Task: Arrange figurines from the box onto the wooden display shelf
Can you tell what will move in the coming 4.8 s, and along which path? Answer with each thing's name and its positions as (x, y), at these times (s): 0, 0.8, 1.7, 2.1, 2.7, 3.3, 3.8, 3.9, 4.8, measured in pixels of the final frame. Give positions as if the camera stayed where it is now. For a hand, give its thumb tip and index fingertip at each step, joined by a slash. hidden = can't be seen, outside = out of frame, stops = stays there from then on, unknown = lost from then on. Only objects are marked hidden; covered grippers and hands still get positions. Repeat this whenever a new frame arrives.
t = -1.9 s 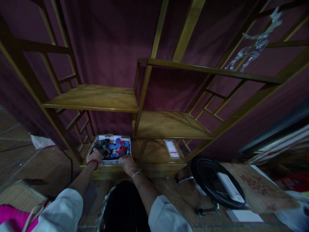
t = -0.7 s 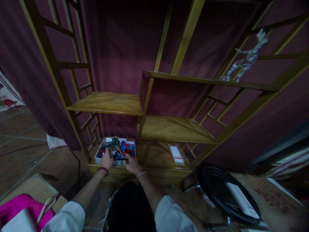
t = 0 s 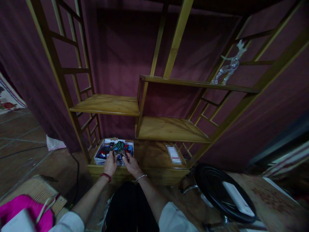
green hooded figurine: (119, 149) (122, 150) (128, 153) (134, 153) (139, 154) (139, 155) (137, 153) (138, 153) (141, 155)
left hand: (116, 155)/(115, 152) (117, 154)/(118, 157) (125, 159)/(124, 156) (131, 159)/(129, 154) (137, 161)/(133, 149) (136, 163)/(133, 150) (135, 161)/(132, 150) (136, 162)/(132, 150) (133, 159)/(137, 158)
right hand: (123, 157)/(123, 152) (126, 159)/(125, 154) (133, 163)/(130, 160) (139, 163)/(135, 161) (145, 165)/(141, 162) (144, 165)/(140, 163) (144, 164)/(142, 157) (145, 163)/(143, 156) (146, 160)/(140, 153)

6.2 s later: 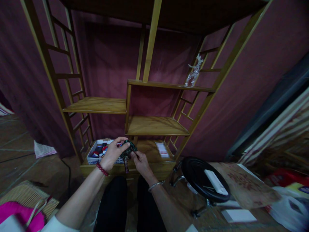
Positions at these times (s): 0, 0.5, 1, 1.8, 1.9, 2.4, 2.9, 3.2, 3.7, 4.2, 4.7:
green hooded figurine: (128, 148) (126, 149) (127, 146) (131, 144) (131, 143) (133, 142) (136, 143) (137, 143) (138, 142) (138, 142) (134, 143)
left hand: (130, 143)/(129, 140) (127, 140)/(128, 140) (125, 143)/(126, 138) (124, 142)/(127, 139) (125, 143)/(127, 138) (130, 146)/(131, 144) (136, 149)/(137, 147) (138, 150)/(136, 147) (137, 149)/(136, 146) (138, 150)/(136, 147) (134, 150)/(133, 147)
right hand: (132, 152)/(127, 153) (131, 152)/(127, 150) (131, 151)/(129, 145) (136, 148)/(136, 139) (136, 148)/(136, 139) (138, 148)/(136, 143) (140, 148)/(138, 144) (141, 149)/(139, 144) (143, 148)/(140, 144) (143, 148)/(141, 145) (139, 148)/(137, 144)

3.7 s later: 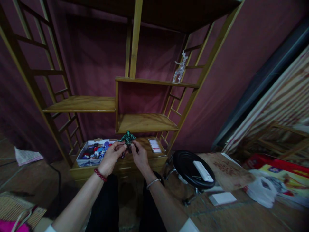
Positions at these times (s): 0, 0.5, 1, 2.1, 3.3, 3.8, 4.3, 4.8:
green hooded figurine: (128, 139) (128, 140) (124, 141) (125, 133) (134, 124) (139, 119) (146, 110) (165, 90)
left hand: (127, 146)/(126, 144) (127, 147)/(126, 145) (123, 147)/(123, 145) (125, 138)/(122, 138) (133, 131)/(131, 128) (139, 125)/(137, 121) (146, 116)/(142, 114) (165, 99)/(160, 95)
right hand: (132, 145)/(130, 141) (133, 145)/(131, 142) (129, 145)/(127, 142) (128, 141)/(128, 135) (139, 134)/(138, 126) (145, 129)/(144, 122) (152, 122)/(151, 115) (171, 106)/(169, 98)

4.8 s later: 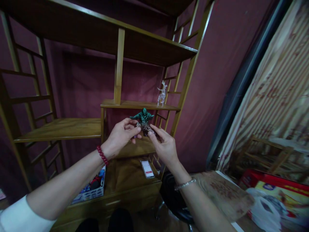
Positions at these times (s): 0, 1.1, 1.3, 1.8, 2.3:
green hooded figurine: (144, 119) (151, 84) (149, 84) (145, 86) (140, 90)
left hand: (143, 129)/(140, 124) (149, 89)/(148, 87) (148, 90)/(146, 89) (142, 92)/(140, 91) (136, 94)/(134, 93)
right hand: (151, 134)/(150, 125) (156, 94)/(155, 90) (155, 93)/(154, 90) (150, 94)/(149, 92) (144, 96)/(144, 95)

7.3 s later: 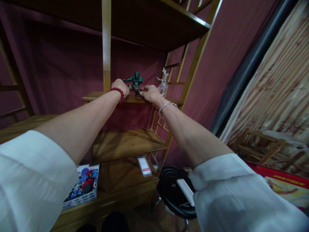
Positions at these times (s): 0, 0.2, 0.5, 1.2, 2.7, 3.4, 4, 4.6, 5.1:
right hand: (140, 93)/(141, 92) (140, 93)/(141, 92) (140, 93)/(142, 94) (150, 96)/(147, 91) (108, 138)/(101, 131) (82, 192)/(77, 191) (74, 203)/(72, 193) (71, 207)/(71, 205) (76, 206)/(76, 202)

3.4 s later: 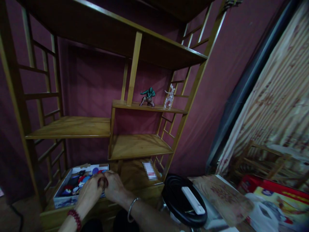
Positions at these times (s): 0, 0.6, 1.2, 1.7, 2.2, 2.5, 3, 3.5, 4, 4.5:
left hand: (101, 180)/(105, 182) (91, 190)/(94, 187) (85, 199)/(90, 191) (84, 199)/(91, 191) (85, 197)/(90, 191) (87, 195)/(90, 191) (88, 187)/(88, 187) (88, 188)/(90, 183) (92, 183)/(90, 183) (92, 183)/(89, 183)
right hand: (105, 182)/(100, 181) (94, 194)/(91, 186) (90, 199)/(89, 197) (92, 199)/(92, 196) (95, 198)/(94, 195) (95, 198)/(95, 195) (95, 196)/(95, 194) (96, 196)/(95, 193) (95, 199)/(95, 193) (96, 199)/(95, 193)

